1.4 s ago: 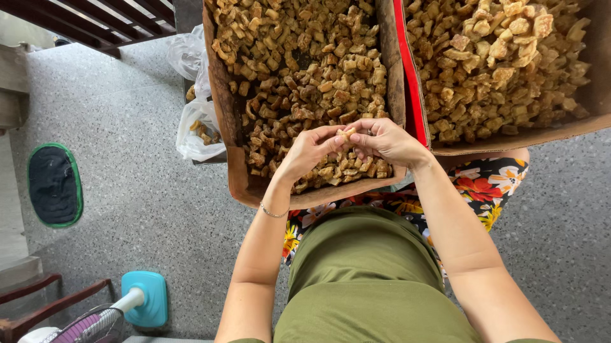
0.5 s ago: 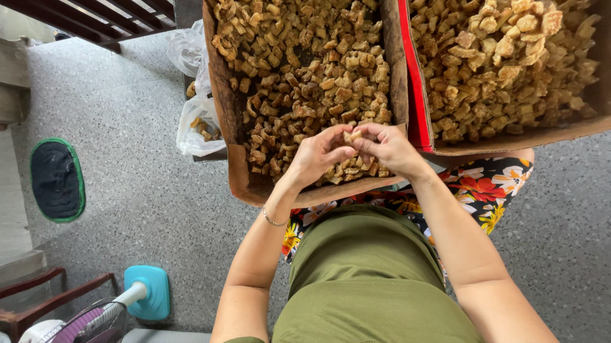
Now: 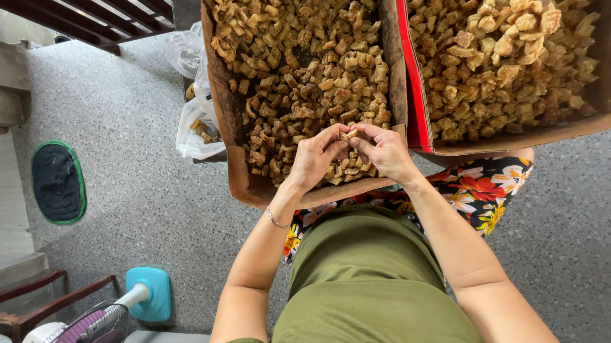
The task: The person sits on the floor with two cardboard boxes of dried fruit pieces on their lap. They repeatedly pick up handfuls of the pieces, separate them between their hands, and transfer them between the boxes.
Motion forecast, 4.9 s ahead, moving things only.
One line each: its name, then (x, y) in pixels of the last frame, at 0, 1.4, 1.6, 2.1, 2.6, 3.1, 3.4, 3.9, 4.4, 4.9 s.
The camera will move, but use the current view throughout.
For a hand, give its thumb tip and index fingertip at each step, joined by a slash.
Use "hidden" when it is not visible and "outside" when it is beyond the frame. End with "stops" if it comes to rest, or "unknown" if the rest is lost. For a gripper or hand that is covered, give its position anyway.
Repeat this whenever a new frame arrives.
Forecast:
handful of dried fruit pieces: hidden hidden hidden (312, 136) (356, 125) (362, 128) (361, 119) (368, 120) (349, 128) (357, 127)
left hand: (345, 143)/(347, 127) (382, 133)/(393, 94) (373, 138)/(361, 110) (316, 141)/(314, 122) (329, 123)/(334, 104) (356, 136)/(359, 124) (353, 125)/(353, 102) (330, 154)/(328, 137) (336, 128)/(335, 116) (354, 105)/(349, 91)
right hand: (352, 140)/(346, 131) (411, 64)/(419, 49) (367, 108)/(364, 100) (365, 109)/(355, 108) (372, 103)/(346, 103) (384, 100)/(348, 101) (388, 100)/(357, 98) (368, 111)/(367, 93) (370, 104)/(344, 107) (382, 99)/(348, 98)

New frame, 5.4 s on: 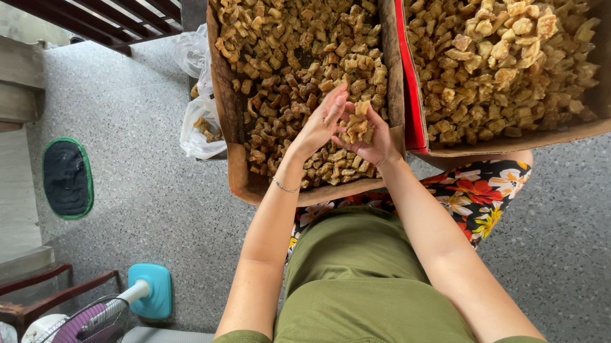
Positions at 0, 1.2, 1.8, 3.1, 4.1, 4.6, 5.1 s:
handful of dried fruit pieces: hidden hidden (322, 133) (367, 127) (357, 126) (356, 124) (352, 130)
left hand: (341, 100)/(343, 84) (379, 175)/(376, 132) (325, 144)/(316, 114) (320, 81)/(315, 67) (344, 98)/(354, 102) (333, 109)/(332, 98) (339, 110)/(343, 89)
right hand: (369, 104)/(345, 104) (514, 7)/outside (370, 93)/(365, 90) (376, 101)/(364, 99) (380, 96)/(354, 99) (380, 99)/(354, 102) (368, 103)/(344, 107)

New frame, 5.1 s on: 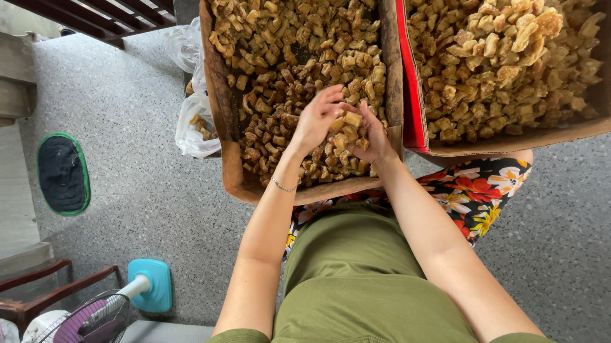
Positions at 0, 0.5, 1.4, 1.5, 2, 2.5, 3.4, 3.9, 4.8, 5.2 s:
handful of dried fruit pieces: (349, 130) (385, 109) hidden hidden hidden hidden hidden hidden hidden hidden
handful of dried fruit pieces: hidden hidden (325, 132) (327, 125) (359, 124) (354, 126) (353, 123) (358, 120) (350, 128) (360, 121)
left hand: (336, 110)/(341, 87) (298, 124)/(290, 103) (326, 144)/(319, 126) (333, 132)/(330, 120) (338, 110)/(338, 97) (339, 102)/(339, 95) (325, 106)/(337, 104) (352, 126)/(353, 113) (340, 114)/(340, 108) (349, 129)/(346, 103)
right hand: (365, 102)/(341, 106) (406, 75)/(388, 90) (356, 110)/(350, 105) (359, 111)/(349, 109) (385, 98)/(352, 97) (370, 104)/(345, 102) (371, 102)/(344, 100) (373, 103)/(349, 99) (357, 111)/(346, 111) (376, 102)/(351, 104)

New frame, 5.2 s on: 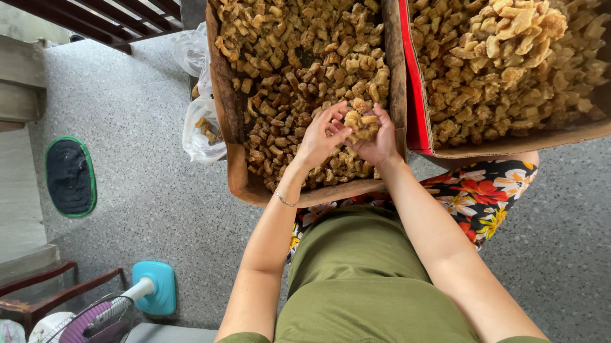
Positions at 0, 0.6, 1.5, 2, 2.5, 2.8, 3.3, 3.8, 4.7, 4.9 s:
handful of dried fruit pieces: (361, 122) (459, 40) hidden hidden hidden hidden hidden hidden hidden hidden
heap of golden dried fruit pieces: (508, 52) (508, 52) (485, 0) outside (503, 25) (518, 13) outside outside (545, 23) (545, 23)
left hand: (350, 131)/(347, 104) (316, 122)/(307, 103) (482, 44)/outside (444, 17)/outside outside (488, 32)/outside (440, 84)/(456, 48) (459, 93)/(470, 89) (381, 107)/(380, 70) (363, 117)/(353, 89)
right hand: (377, 104)/(352, 106) (493, 11)/(465, 12) (452, 67)/(510, 2) (475, 14)/outside unknown

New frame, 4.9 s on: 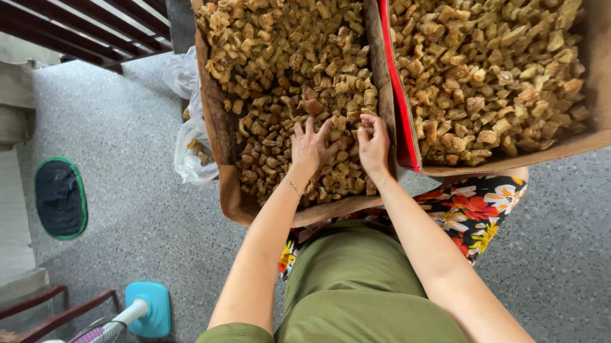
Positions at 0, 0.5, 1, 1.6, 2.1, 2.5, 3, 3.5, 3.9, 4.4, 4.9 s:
left hand: (340, 146)/(329, 119) (306, 165)/(313, 143) (346, 148)/(344, 124) (321, 121)/(329, 121) (325, 127)/(334, 128) (343, 138)/(349, 119) (307, 122)/(323, 116) (326, 128)/(332, 126) (332, 131)/(335, 130) (306, 126)/(326, 130) (330, 133)/(327, 118)
right hand: (359, 128)/(361, 117) (360, 124)/(358, 120) (368, 118)/(343, 121) (356, 125)/(345, 121) (361, 122)/(347, 123) (378, 114)/(348, 118) (364, 117)/(345, 122) (351, 126)/(341, 125) (348, 130)/(339, 131) (357, 121)/(340, 123) (369, 113)/(341, 122)

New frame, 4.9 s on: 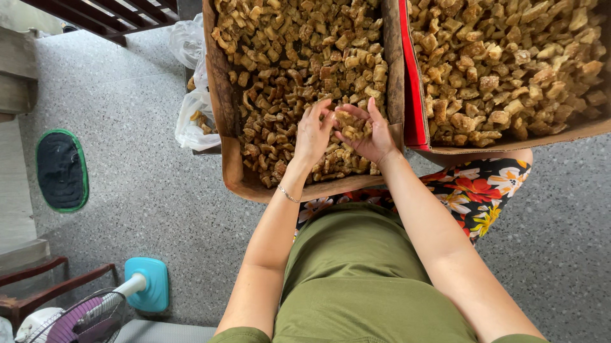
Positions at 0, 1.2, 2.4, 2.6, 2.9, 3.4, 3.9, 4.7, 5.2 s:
handful of dried fruit pieces: (353, 126) (366, 117) (351, 130) (350, 125) (355, 122) (358, 121) (422, 75) hidden hidden
left hand: (334, 117)/(331, 100) (323, 129)/(323, 106) (343, 118)/(342, 110) (335, 111)/(341, 106) (342, 116)/(347, 108) (345, 115)/(350, 106) (328, 123)/(319, 99) (335, 126)/(331, 111) (336, 122)/(327, 93)
right hand: (375, 97)/(345, 106) (374, 103)/(371, 96) (354, 111)/(343, 114) (358, 109)/(345, 109) (367, 104)/(350, 101) (368, 103)/(351, 104) (448, 57)/(427, 59) (366, 104)/(355, 103) (367, 103)/(348, 108)

